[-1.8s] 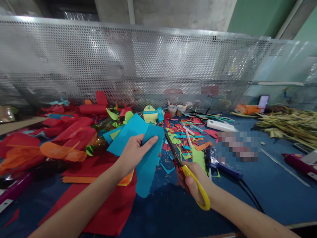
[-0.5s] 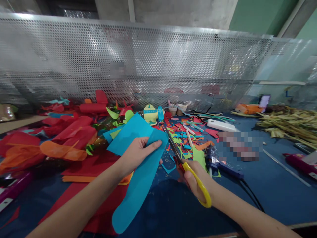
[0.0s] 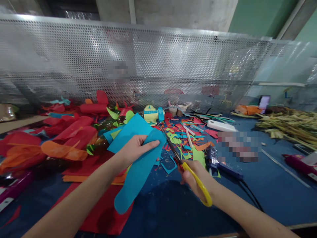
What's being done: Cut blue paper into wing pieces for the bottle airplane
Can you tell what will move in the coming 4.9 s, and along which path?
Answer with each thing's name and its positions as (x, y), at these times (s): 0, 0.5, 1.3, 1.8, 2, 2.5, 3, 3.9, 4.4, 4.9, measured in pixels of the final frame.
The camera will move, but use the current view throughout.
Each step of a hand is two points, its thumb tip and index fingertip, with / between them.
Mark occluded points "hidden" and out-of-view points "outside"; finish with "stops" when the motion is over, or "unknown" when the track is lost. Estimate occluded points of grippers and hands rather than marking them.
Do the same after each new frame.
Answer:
yellow-handled scissors: (182, 163) (180, 163) (181, 163) (182, 161) (182, 160) (184, 164) (178, 170) stops
rounded blue paper strip: (141, 169) (138, 165) (135, 160) (150, 147) (147, 155) (139, 147) (125, 154) (132, 158) stops

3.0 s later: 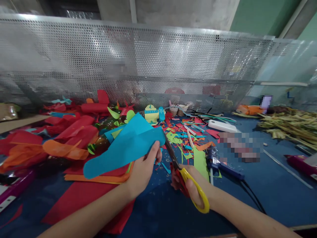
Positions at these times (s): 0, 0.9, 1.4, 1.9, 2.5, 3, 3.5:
rounded blue paper strip: (126, 153) (133, 158) (133, 157) (132, 157) (129, 153) (134, 147) (131, 150)
left hand: (158, 141)/(156, 159) (163, 147)/(161, 166) (162, 146)/(161, 166) (162, 146)/(160, 166) (160, 145)/(156, 163) (160, 143)/(162, 153) (163, 144)/(166, 153)

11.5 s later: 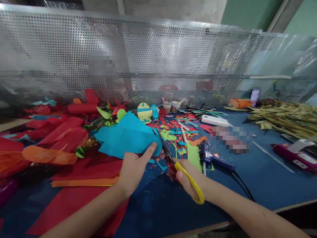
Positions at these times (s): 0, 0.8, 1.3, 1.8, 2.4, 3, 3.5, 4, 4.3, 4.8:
rounded blue paper strip: (130, 139) (131, 138) (135, 136) (137, 132) (138, 131) (138, 129) (137, 123) stops
left hand: (157, 143)/(158, 148) (157, 142)/(157, 147) (156, 142)/(157, 149) (156, 140)/(153, 145) (154, 138)/(148, 136) (154, 138)/(145, 131) stops
right hand: (177, 173)/(176, 178) (175, 172)/(178, 178) (175, 169)/(178, 179) (173, 167)/(179, 177) (172, 166)/(180, 177) (172, 166)/(181, 178) (176, 169)/(173, 183) (175, 165)/(178, 178) stops

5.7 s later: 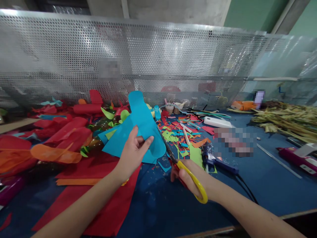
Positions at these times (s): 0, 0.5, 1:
right hand: (180, 171)/(176, 184) (178, 169)/(180, 179) (178, 166)/(183, 177)

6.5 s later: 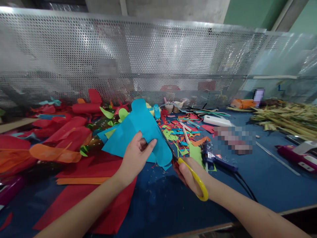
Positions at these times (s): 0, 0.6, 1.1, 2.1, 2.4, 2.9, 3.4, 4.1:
rounded blue paper strip: (151, 132) (152, 132) (150, 135) (155, 139) stops
left hand: (157, 141)/(145, 144) (157, 140)/(150, 136) (155, 138)/(148, 140) (159, 143)/(149, 143) (158, 142)/(144, 147) (158, 143)/(146, 146) (158, 142)/(143, 147) (160, 143)/(150, 143)
right hand: (178, 163)/(183, 176) (179, 163)/(183, 177) (180, 171)/(179, 184) (180, 175)/(180, 179) (180, 171)/(179, 180) (180, 168)/(180, 177) (180, 169)/(181, 177) (180, 169)/(183, 177)

